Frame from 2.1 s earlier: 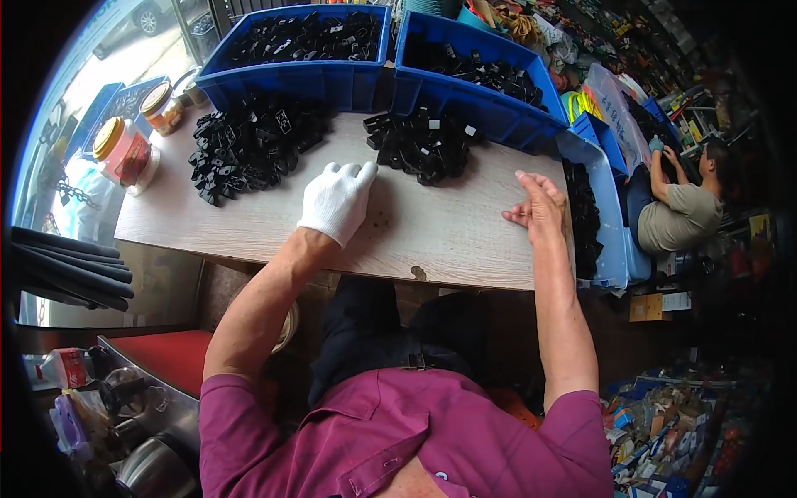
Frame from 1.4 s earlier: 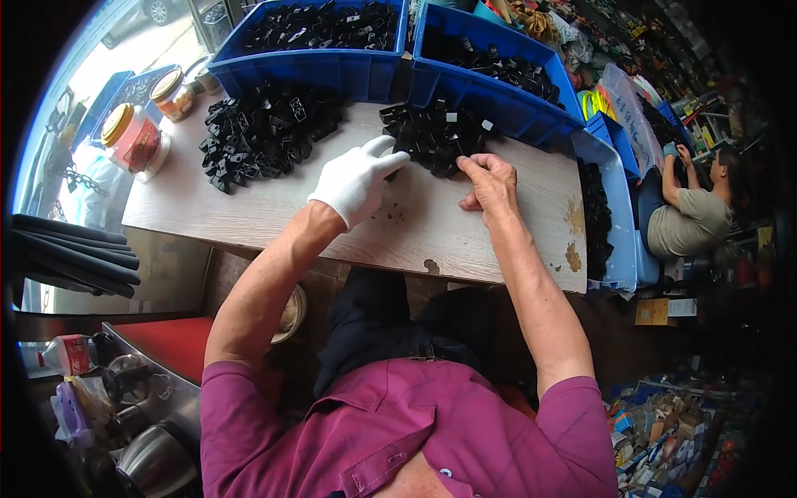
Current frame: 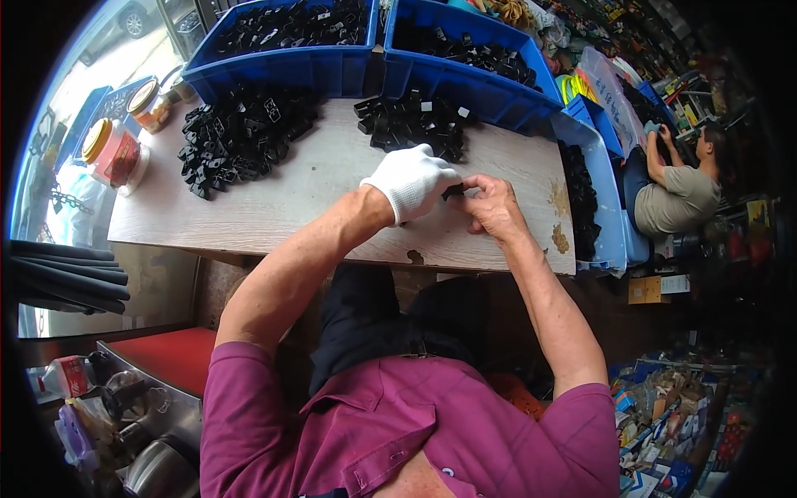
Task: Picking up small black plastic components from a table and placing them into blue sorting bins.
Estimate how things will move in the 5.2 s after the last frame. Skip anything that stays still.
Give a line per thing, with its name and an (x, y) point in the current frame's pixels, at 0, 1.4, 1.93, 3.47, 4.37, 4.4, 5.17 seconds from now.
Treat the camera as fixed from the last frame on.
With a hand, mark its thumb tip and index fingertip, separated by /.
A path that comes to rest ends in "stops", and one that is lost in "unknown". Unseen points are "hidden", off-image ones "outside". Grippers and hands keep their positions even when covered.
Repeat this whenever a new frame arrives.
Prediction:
black plastic housing: hidden (398, 215) (398, 215) (398, 182) stops
left hand: (435, 186)/(453, 179) (395, 189)/(411, 171) (363, 153)/(375, 143) (344, 159)/(345, 154) (325, 160)/(345, 147) (325, 162)/(344, 151) (334, 155)/(331, 156)
right hand: (449, 199)/(455, 190) (463, 190)/(469, 184) (526, 171)/(528, 171) (406, 183)/(415, 183) (406, 187)/(400, 163) stops

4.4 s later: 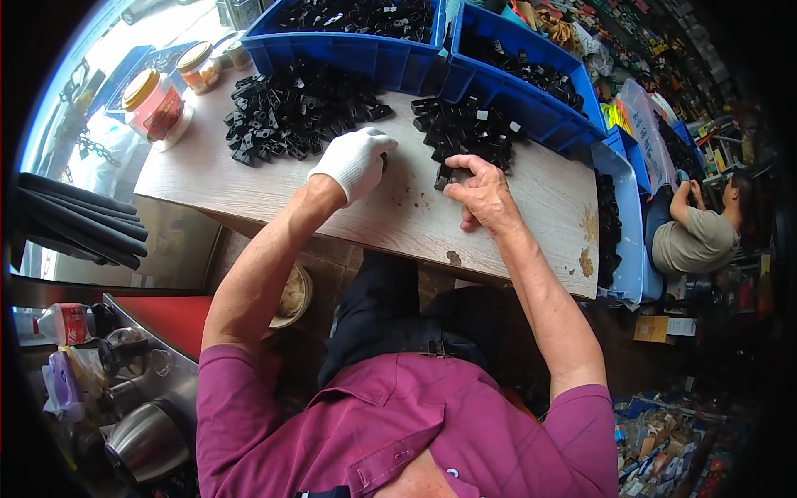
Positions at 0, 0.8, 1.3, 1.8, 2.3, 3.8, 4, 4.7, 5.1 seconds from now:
black plastic housing: (445, 178) (447, 179) (430, 176) (433, 176) (450, 187) (574, 200) hidden hidden hidden
black plastic cover: (384, 161) (395, 157) (400, 152) (420, 157) (445, 187) (572, 198) hidden hidden hidden
left hand: (373, 152)/(392, 144) (384, 147)/(380, 147) (389, 149)/(386, 145) (408, 163)/(419, 148) (433, 190)/(450, 179) (453, 131)/(462, 112) (388, 108)/(393, 97) (381, 127)/(391, 117) (382, 119)/(376, 124)
right hand: (450, 189)/(446, 165) (451, 188)/(452, 163) (443, 190)/(448, 172) (440, 192)/(443, 178) (448, 196)/(445, 181) (575, 203)/(576, 208) (607, 202)/(606, 206) (508, 197)/(510, 186) (507, 203)/(510, 197)

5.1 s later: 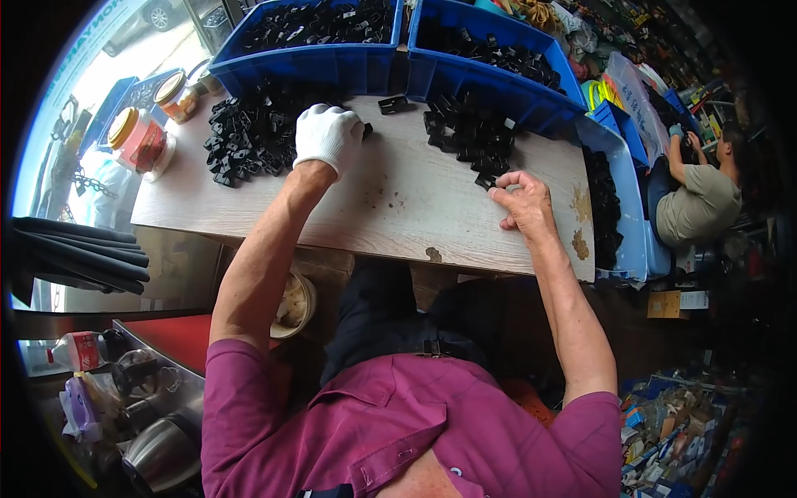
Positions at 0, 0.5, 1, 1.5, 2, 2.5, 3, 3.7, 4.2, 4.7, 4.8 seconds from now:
black plastic cover: (366, 131) (387, 146) (478, 195) (480, 199) (482, 200) (487, 194) hidden hidden hidden hidden hidden
black plastic housing: (487, 182) (484, 181) (483, 195) (483, 200) (483, 200) (490, 196) hidden hidden hidden hidden hidden
black plastic housing: (394, 105) (394, 105) (394, 105) (394, 105) (394, 105) (410, 129) (429, 158) (423, 161) (421, 158) (431, 168) (433, 171)
black plastic cover: hidden hidden hidden hidden hidden hidden hidden (371, 125) (375, 129) (424, 169) (428, 173)
left hand: (354, 124)/(350, 130) (375, 154)/(384, 142) (464, 192)/(480, 185) (463, 198)/(480, 192) (460, 209)/(472, 198) (393, 116)/(401, 106) (416, 155)/(430, 144) (357, 129)/(358, 126) (368, 125)/(364, 127) (409, 164)/(423, 153) (414, 168)/(430, 160)
right hand: (491, 193)/(495, 186) (483, 194)/(491, 184) (473, 207)/(475, 196) (474, 210)/(474, 196) (475, 211)/(472, 198) (491, 201)/(496, 197) (533, 170)/(538, 166) (434, 174)/(442, 155) (427, 172)/(434, 162) (435, 182)/(436, 170) (437, 183)/(435, 170)

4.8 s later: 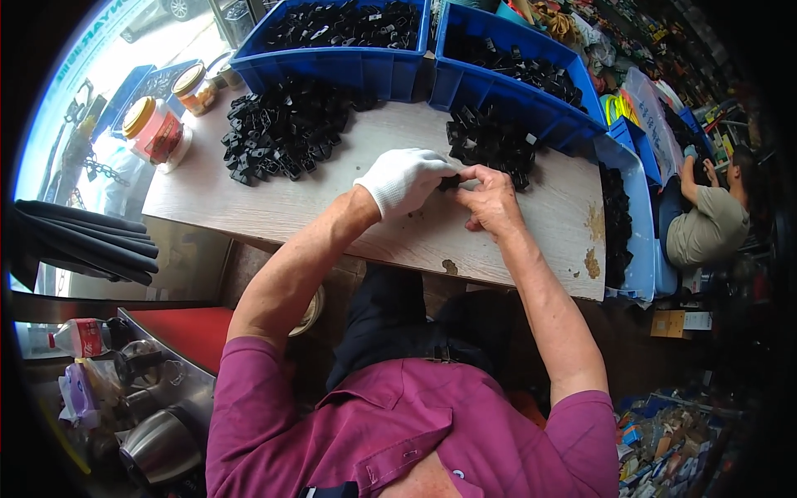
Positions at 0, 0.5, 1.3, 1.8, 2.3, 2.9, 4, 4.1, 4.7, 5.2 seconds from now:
black plastic housing: (453, 182) (454, 184) (572, 177) hidden hidden hidden hidden hidden hidden hidden
black plastic cover: (447, 183) (453, 184) (570, 176) hidden hidden hidden hidden hidden hidden hidden
black plastic cover: hidden hidden (390, 110) (415, 130) (430, 143) (472, 186) (465, 185) (474, 189) hidden hidden
black plastic housing: hidden hidden hidden hidden (498, 183) (477, 186) (469, 188) (478, 192) hidden hidden
left hand: (434, 178)/(450, 171) (433, 194)/(448, 180) (382, 113)/(376, 108) (402, 133)/(400, 134) (427, 149)/(428, 135) (460, 187)/(472, 176) (300, 165)/(314, 144) (306, 162)/(319, 141) (403, 183)/(410, 177) (409, 182)/(415, 172)
right hand: (455, 194)/(454, 181) (455, 195)/(452, 178) (568, 185)/(572, 190) (516, 185)/(523, 175) (496, 189)/(503, 190) (471, 195)/(475, 186) (468, 195)/(475, 190) (481, 197)/(486, 194) (550, 169)/(553, 176) (532, 161)/(539, 166)

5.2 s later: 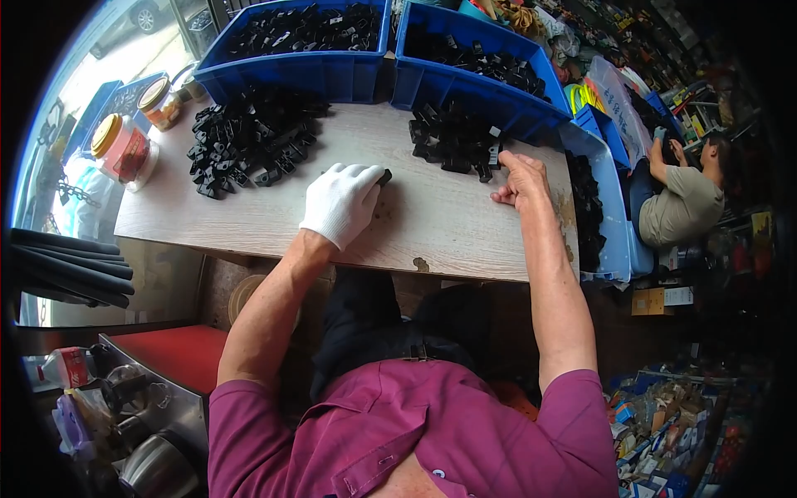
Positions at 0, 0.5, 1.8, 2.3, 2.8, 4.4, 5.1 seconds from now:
black plastic cover: (385, 177) (423, 183) (453, 195) (447, 197) (445, 191) hidden hidden
black plastic housing: (489, 168) (449, 195) (457, 194) (449, 196) (449, 192) hidden hidden
left hand: (373, 183)/(379, 173) (416, 191)/(417, 175) (435, 201)/(446, 192) (426, 209)/(438, 196) (308, 173)/(297, 155) (328, 175)/(328, 164) (338, 182)/(343, 168)
right hand: (496, 153)/(503, 157) (457, 189)/(464, 199) (452, 207)/(447, 192) (446, 206)/(444, 193) (445, 202)/(455, 194) (473, 172)/(477, 180) (468, 182)/(472, 180)

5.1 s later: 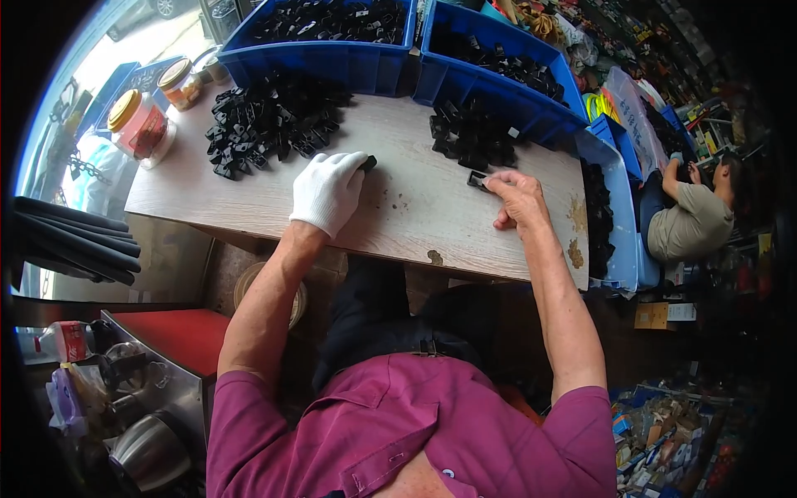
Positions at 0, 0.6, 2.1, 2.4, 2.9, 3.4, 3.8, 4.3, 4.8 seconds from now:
black plastic cover: (367, 164) (464, 190) (469, 190) (470, 185) (524, 178) hidden hidden hidden hidden
black plastic housing: (478, 181) (470, 189) (473, 190) (474, 188) (526, 180) hidden hidden hidden hidden
black plastic cover: hidden hidden hidden hidden (348, 163) (371, 172) (385, 171) (447, 172) (443, 186)
black plastic housing: hidden hidden hidden hidden hidden hidden (506, 162) (458, 177) (448, 186)
left hand: (357, 171)/(363, 157) (449, 189)/(461, 176) (329, 146)/(342, 132) (309, 154)/(321, 137) (337, 169)/(343, 156) (362, 180)/(367, 168) (373, 180)/(380, 164) (442, 166)/(445, 152) (432, 189)/(443, 177)
right hand: (485, 181)/(489, 179) (471, 201)/(470, 187) (468, 199)/(478, 190) (470, 196)/(477, 189) (529, 181)/(535, 184) (519, 156)/(523, 163) (505, 154)/(509, 159) (451, 183)/(453, 186) (441, 194)/(440, 180)

